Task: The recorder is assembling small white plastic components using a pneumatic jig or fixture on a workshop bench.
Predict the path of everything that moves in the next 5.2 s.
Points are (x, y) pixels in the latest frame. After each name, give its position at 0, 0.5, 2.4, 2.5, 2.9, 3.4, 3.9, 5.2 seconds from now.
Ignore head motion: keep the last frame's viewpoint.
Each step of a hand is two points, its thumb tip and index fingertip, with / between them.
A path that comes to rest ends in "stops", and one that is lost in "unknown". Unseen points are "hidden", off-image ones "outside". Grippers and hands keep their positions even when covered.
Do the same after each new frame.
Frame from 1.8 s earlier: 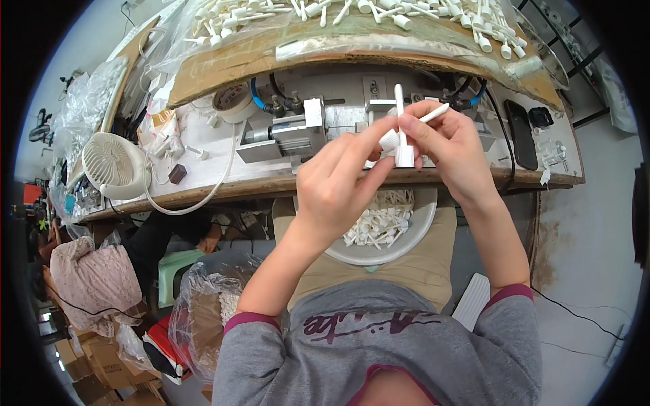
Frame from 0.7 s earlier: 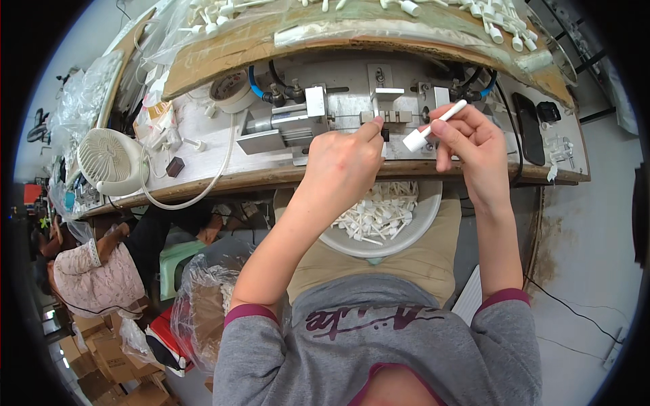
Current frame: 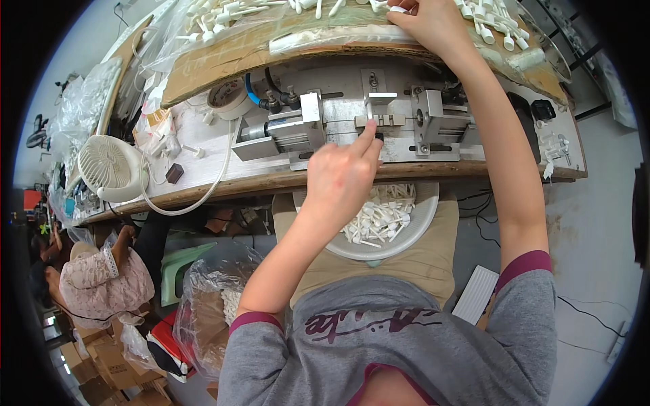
white plastic stem with cap: (370, 116) (374, 137) hidden hidden hidden hidden hidden hidden
white plastic stem with cap: (398, 9) (426, 48) (384, 150) (382, 148) (374, 121) (376, 129) hidden hidden
white plastic stem with cap: hidden hidden hidden hidden hidden (386, 49) (377, 128) hidden
left hand: (373, 166)/(372, 149) (340, 193)/(340, 155) unknown
right hand: (392, 15)/(400, 3) (416, 70)/(416, 50) (389, 184)/(396, 164) (387, 178)/(390, 159) (389, 165)/(388, 159) (392, 142)/(389, 131) (405, 11)/(409, 4) (383, 169)/(385, 146)

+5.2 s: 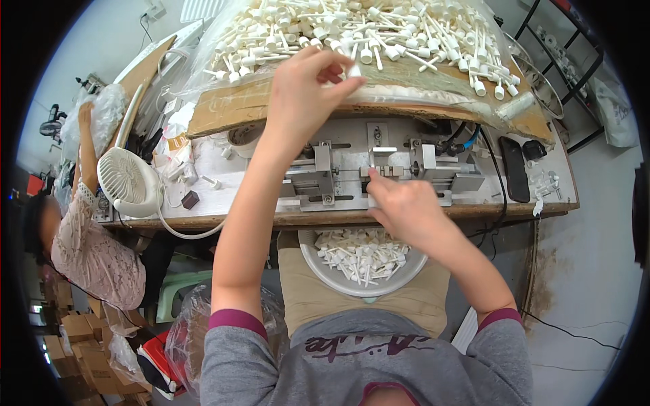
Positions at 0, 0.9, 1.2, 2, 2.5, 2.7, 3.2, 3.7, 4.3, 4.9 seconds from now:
white plastic stem with cap: (352, 67) (353, 197) (363, 196) (363, 161) (364, 161) (363, 160) (361, 161) (357, 178) (360, 160) hidden
white plastic stem with cap: hidden hidden hidden hidden hidden hidden hidden (411, 71) (400, 87) (361, 159)
white plastic stem with cap: hidden hidden (335, 69) (335, 69) (335, 69) (335, 69) (335, 69) (335, 69) (335, 69) (349, 74)
left hand: (353, 80)/(348, 62) (358, 228)/(356, 208) (365, 222)/(365, 204) (368, 205)/(372, 187) (368, 206)/(368, 190) (368, 207)/(368, 191) (365, 207)/(368, 186) (364, 204)/(363, 182) (371, 205)/(369, 185) (357, 77)/(343, 72)
right hand: (375, 210)/(378, 190) (333, 46)/(329, 10) (371, 59)/(346, 27) (405, 46)/(398, 40) (381, 60)/(376, 52) (377, 61)/(376, 57) (403, 52)/(408, 59) (405, 85)/(413, 70) (401, 109)/(403, 93) (374, 204)/(371, 195)

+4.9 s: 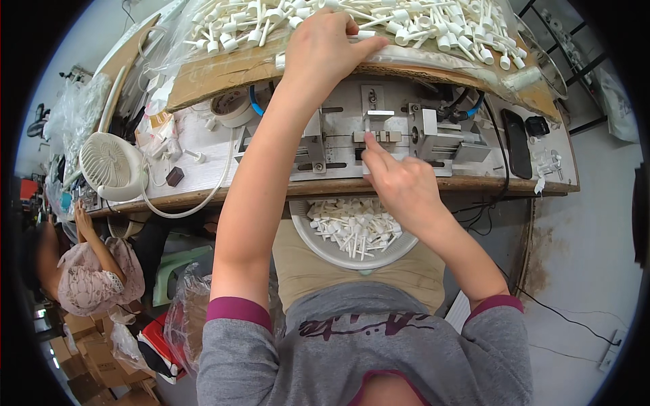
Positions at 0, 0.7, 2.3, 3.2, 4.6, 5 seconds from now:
white plastic stem with cap: (357, 36) (370, 138) hidden hidden hidden hidden
white plastic stem with cap: hidden (430, 31) (367, 158) hidden hidden hidden
white plastic stem with cap: hidden hidden (373, 93) (367, 153) hidden hidden
white plastic stem with cap: hidden hidden hidden hidden (373, 131) (372, 157)
left hand: (365, 39)/(349, 33) (366, 182)/(368, 166) (376, 115)/(378, 88) (374, 134)/(371, 115) (373, 178)/(374, 162) (384, 123)/(371, 104)
right hand: (379, 177)/(377, 167) (436, 24)/(441, 12) (378, 167)/(378, 159) (406, 120)/(410, 98) (417, 42)/(423, 36) (404, 129)/(414, 108)

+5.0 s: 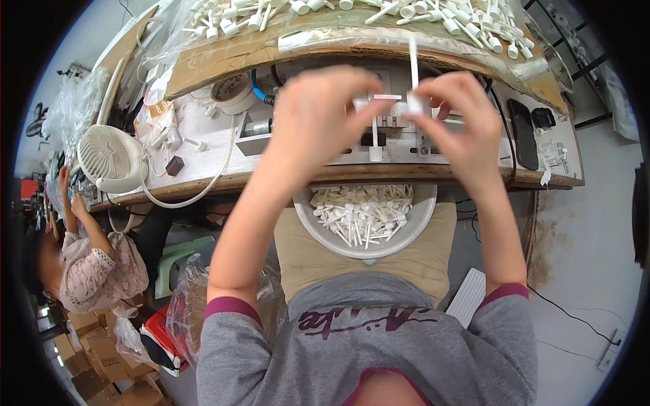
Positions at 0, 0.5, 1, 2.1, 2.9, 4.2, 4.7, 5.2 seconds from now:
white plastic stem with cap: (414, 81) (370, 111) hidden hidden hidden hidden hidden hidden
white plastic stem with cap: hidden hidden (365, 117) (369, 136) hidden hidden hidden hidden
white plastic stem with cap: hidden hidden hidden hidden (333, 38) (369, 111) (368, 130) hidden
white plastic stem with cap: hidden hidden hidden hidden hidden (427, 68) (403, 148) (369, 114)
white plastic stem with cap: hidden hidden hidden hidden hidden (457, 25) (445, 79) (448, 139)
white plastic stem with cap: hidden hidden hidden hidden hidden (489, 45) (476, 94) (475, 160)
left hand: (387, 104)/(373, 86) outside (368, 142)/(371, 117) (366, 32)/(350, 0) (326, 54)/(339, 21) (370, 163)/(369, 141) (394, 183)/(398, 148) (374, 163)/(376, 141)
right hand: (408, 111)/(418, 89) (376, 164)/(378, 148) outside (382, 10)/outside outside (443, 34)/(432, 44) (439, 85)/(427, 79) (434, 128)/(436, 115)

